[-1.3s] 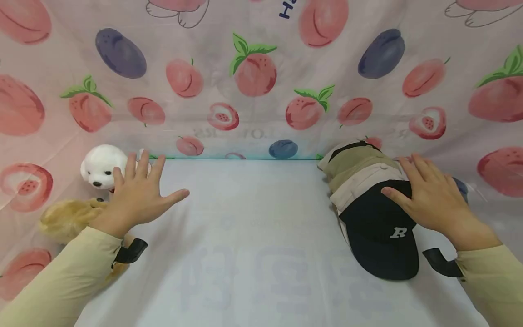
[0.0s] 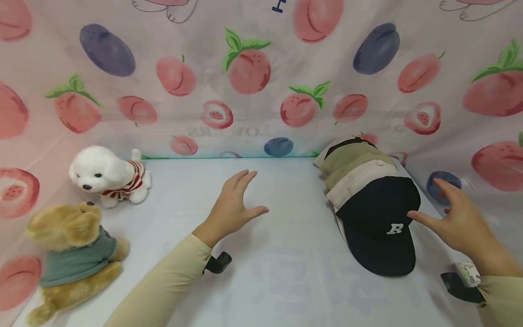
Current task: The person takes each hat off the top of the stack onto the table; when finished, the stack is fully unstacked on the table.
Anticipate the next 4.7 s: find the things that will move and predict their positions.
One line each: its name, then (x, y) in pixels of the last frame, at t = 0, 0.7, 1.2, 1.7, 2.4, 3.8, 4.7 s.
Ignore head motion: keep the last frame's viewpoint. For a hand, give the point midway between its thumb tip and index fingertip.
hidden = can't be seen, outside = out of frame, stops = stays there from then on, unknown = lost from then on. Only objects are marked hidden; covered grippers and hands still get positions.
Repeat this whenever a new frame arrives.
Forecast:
black cap with white R: (378, 223) (378, 223) (378, 223) (381, 224) (382, 224) (382, 229) (363, 218)
left hand: (263, 191) (326, 204) (348, 209) (354, 212) (377, 196) (384, 194) (354, 178)
right hand: (422, 195) (418, 204) (415, 209) (408, 214) (405, 219) (405, 226) (390, 220)

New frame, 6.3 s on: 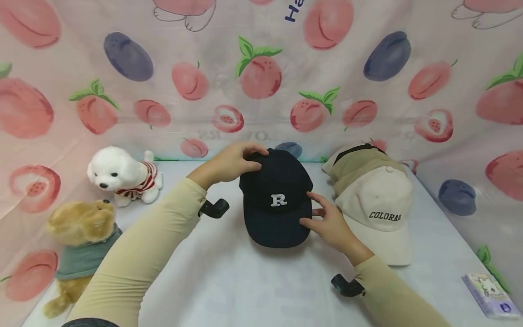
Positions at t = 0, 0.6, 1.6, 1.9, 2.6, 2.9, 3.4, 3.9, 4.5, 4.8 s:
black cap with white R: (276, 197) (238, 189) (214, 185) (208, 183) (200, 183) (198, 182) (195, 180) (196, 177) (196, 174) (204, 174)
left hand: (265, 160) (228, 154) (201, 153) (196, 152) (189, 151) (188, 150) (185, 148) (185, 146) (185, 142) (194, 137)
right hand: (304, 206) (268, 199) (239, 193) (234, 192) (224, 195) (221, 196) (215, 200) (211, 200) (210, 199) (217, 198)

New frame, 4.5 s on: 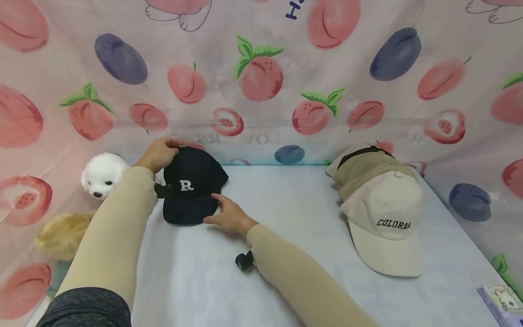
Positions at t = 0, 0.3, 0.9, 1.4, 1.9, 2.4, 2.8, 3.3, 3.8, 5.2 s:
black cap with white R: (192, 184) (203, 186) stops
left hand: (183, 146) (192, 141) (228, 146) (262, 158) (294, 172) (323, 185) (338, 187) (355, 188) (375, 190) (386, 191)
right hand: (210, 206) (217, 205) (251, 204) (289, 212) (335, 227) (364, 242) (388, 246) (408, 249) (412, 247) (413, 247)

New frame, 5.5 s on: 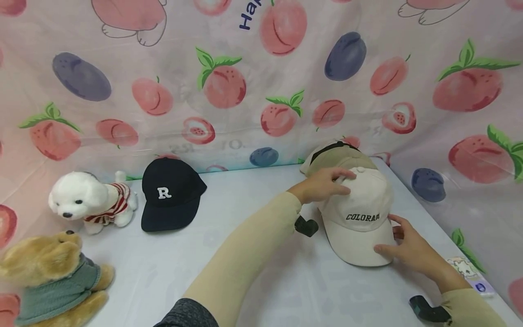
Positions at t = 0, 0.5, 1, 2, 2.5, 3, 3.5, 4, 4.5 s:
white Colorado cap: (359, 215) (359, 216) (353, 213) (315, 204) (286, 202) (263, 202) (247, 199) (235, 195) (231, 191)
left hand: (354, 184) (347, 183) (339, 179) (295, 169) (269, 167) (248, 166) (235, 163) (225, 160) (219, 157)
right hand: (383, 230) (386, 227) (383, 221) (348, 208) (318, 209) (295, 212) (277, 211) (262, 208) (256, 204)

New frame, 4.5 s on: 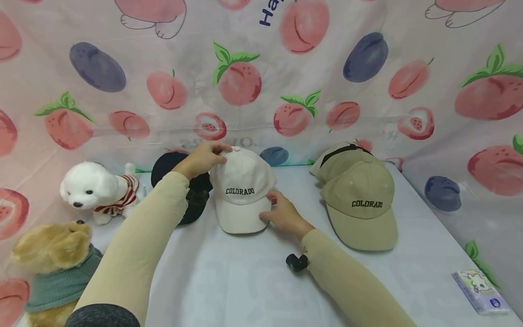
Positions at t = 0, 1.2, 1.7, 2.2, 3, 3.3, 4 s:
white Colorado cap: (242, 190) (230, 185) (225, 185) (224, 184) (228, 182) stops
left hand: (231, 155) (221, 152) (215, 152) (215, 152) (223, 152) (237, 154) (278, 177)
right hand: (265, 204) (251, 201) (247, 200) (246, 199) (259, 199) (273, 201) (323, 215)

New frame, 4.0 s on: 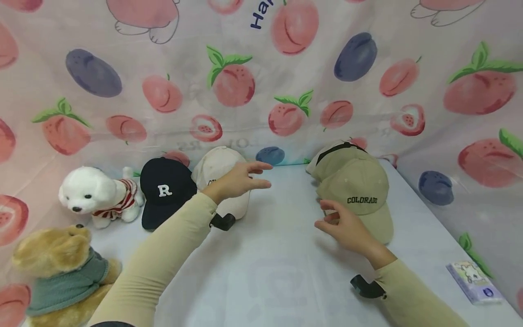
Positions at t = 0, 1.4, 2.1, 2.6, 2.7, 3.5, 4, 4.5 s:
khaki Colorado cap: (358, 200) (358, 200) (357, 200) (359, 205) (358, 206) (358, 210) stops
left hand: (273, 176) (334, 180) (342, 180) (348, 180) (348, 180) (350, 182) (352, 185) (353, 187)
right hand: (318, 212) (384, 213) (385, 216) (382, 218) (382, 218) (381, 220) stops

